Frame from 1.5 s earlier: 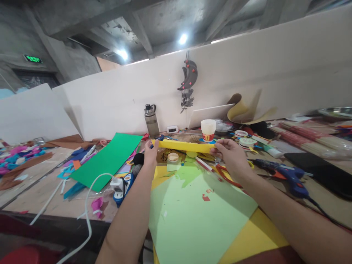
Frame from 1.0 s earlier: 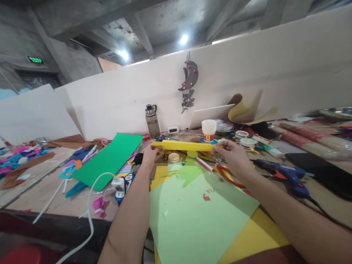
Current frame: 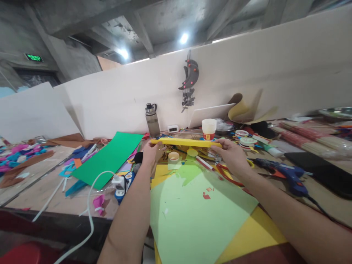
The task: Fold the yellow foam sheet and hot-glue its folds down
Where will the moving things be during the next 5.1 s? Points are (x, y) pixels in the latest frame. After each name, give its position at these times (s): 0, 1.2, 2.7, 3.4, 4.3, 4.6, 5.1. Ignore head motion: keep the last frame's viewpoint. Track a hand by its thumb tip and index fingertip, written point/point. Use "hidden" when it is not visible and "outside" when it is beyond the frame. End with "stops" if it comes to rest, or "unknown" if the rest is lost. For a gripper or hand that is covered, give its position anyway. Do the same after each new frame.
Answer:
yellow foam sheet: (186, 142) (181, 140) (176, 132) (176, 131) (178, 131) (182, 135) (185, 134)
left hand: (162, 141)/(158, 140) (164, 137)/(166, 135) (171, 138)/(165, 134) (168, 138)/(163, 133) (165, 136)/(166, 132) (166, 138)/(167, 134) (162, 139)/(165, 134)
right hand: (210, 146)/(213, 142) (206, 147)/(209, 146) (204, 145)/(206, 147) (204, 146)/(204, 148) (206, 144)/(204, 146) (208, 144)/(211, 147) (213, 140)/(215, 143)

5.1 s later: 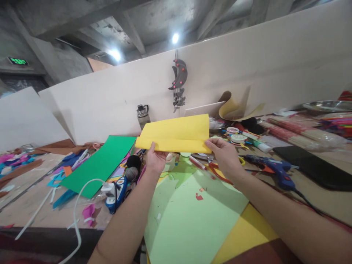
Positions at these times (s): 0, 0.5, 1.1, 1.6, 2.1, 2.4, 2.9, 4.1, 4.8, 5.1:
yellow foam sheet: (176, 135) (176, 141) (176, 139) (176, 139) (176, 144) (175, 143) (170, 140) (177, 134) (176, 132) (179, 134)
left hand: (154, 142)/(157, 136) (163, 141)/(165, 138) (157, 142)/(161, 137) (162, 140)/(164, 137) (168, 144)/(167, 139) (167, 143)/(165, 138) (164, 142)/(162, 137) (170, 143)/(169, 140) (169, 145)/(168, 140) (174, 143)/(175, 141)
right hand: (203, 141)/(206, 143) (204, 142)/(209, 145) (204, 142)/(211, 142) (204, 142)/(212, 142) (205, 142)/(212, 141) (205, 141)/(212, 141) (203, 142)/(199, 142) (205, 143)/(205, 144) (200, 145)/(203, 141) (200, 146)/(203, 141)

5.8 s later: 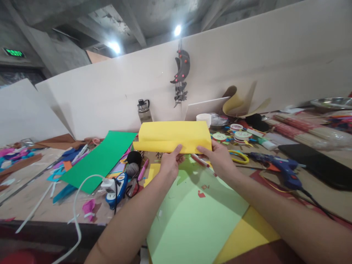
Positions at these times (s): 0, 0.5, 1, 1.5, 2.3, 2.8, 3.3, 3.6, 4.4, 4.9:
yellow foam sheet: (174, 136) (171, 142) (167, 139) (167, 140) (172, 143) (173, 143) (173, 143) (174, 140) stops
left hand: (182, 144)/(179, 144) (179, 143)/(176, 144) (177, 142)/(172, 141) (178, 142)/(173, 141) (180, 144)/(176, 143) (181, 144)/(176, 142) (180, 143)/(177, 143) (180, 143)/(176, 141) (175, 142)/(172, 139) (177, 143)/(174, 140)
right hand: (196, 147)/(197, 142) (201, 141)/(202, 142) (199, 142)/(205, 144) (200, 141)/(201, 143) (204, 139)/(208, 141) (204, 140)/(209, 143) (206, 140)/(211, 140) (206, 139)/(214, 135) (198, 143)/(200, 139) (197, 144)/(197, 140)

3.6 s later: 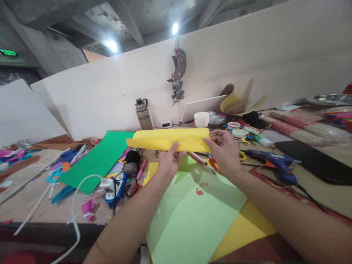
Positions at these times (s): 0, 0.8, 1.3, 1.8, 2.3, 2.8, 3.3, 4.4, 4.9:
yellow foam sheet: (172, 139) (169, 138) (170, 138) (170, 135) (164, 136) (173, 139) (165, 139) (178, 138) (179, 139)
left hand: (178, 142)/(174, 140) (173, 141)/(170, 138) (175, 142)/(172, 138) (175, 140)/(172, 139) (169, 139)/(165, 137) (182, 141)/(177, 142) unknown
right hand: (204, 137)/(211, 133) (195, 141)/(197, 137) (194, 143)/(195, 138) (193, 145)/(201, 137) (200, 140)/(205, 134) (185, 148)/(188, 138) (194, 143)/(196, 145) (195, 144)/(200, 145) (196, 144)/(200, 147)

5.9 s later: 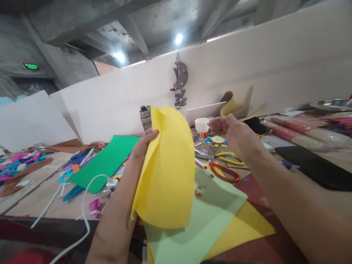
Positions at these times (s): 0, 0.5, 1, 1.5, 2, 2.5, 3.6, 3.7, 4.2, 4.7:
yellow foam sheet: (166, 170) (198, 185) (196, 186) (193, 192) (198, 187) (205, 179) (199, 201) (199, 200) (200, 198) (219, 179)
left hand: (158, 130)/(163, 127) (197, 151)/(198, 148) (194, 164)/(192, 165) (194, 165)/(192, 167) (194, 168)/(194, 169) (190, 164)/(188, 169) (202, 160)/(193, 168) (201, 163)/(195, 171) (199, 162)/(198, 169) (201, 169)/(196, 173)
right hand: (222, 114)/(212, 125) (193, 133)/(198, 136) (200, 141)/(199, 140) (198, 145)/(198, 143) (201, 142)/(200, 138) (208, 137)/(206, 132) (198, 149)/(199, 154) (204, 147)/(204, 152) (211, 129)/(210, 132) (213, 133)/(215, 133)

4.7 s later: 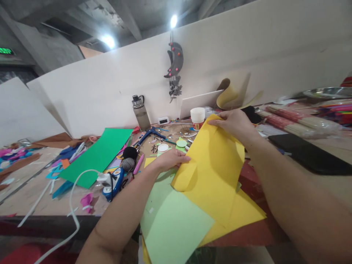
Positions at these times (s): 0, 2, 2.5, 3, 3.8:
yellow foam sheet: (213, 169) (216, 159) (207, 153) (202, 165) (195, 168)
left hand: (195, 159)/(190, 164) (193, 166)/(189, 169) (176, 143)/(173, 143) (168, 146)/(162, 146) (168, 154)/(167, 156)

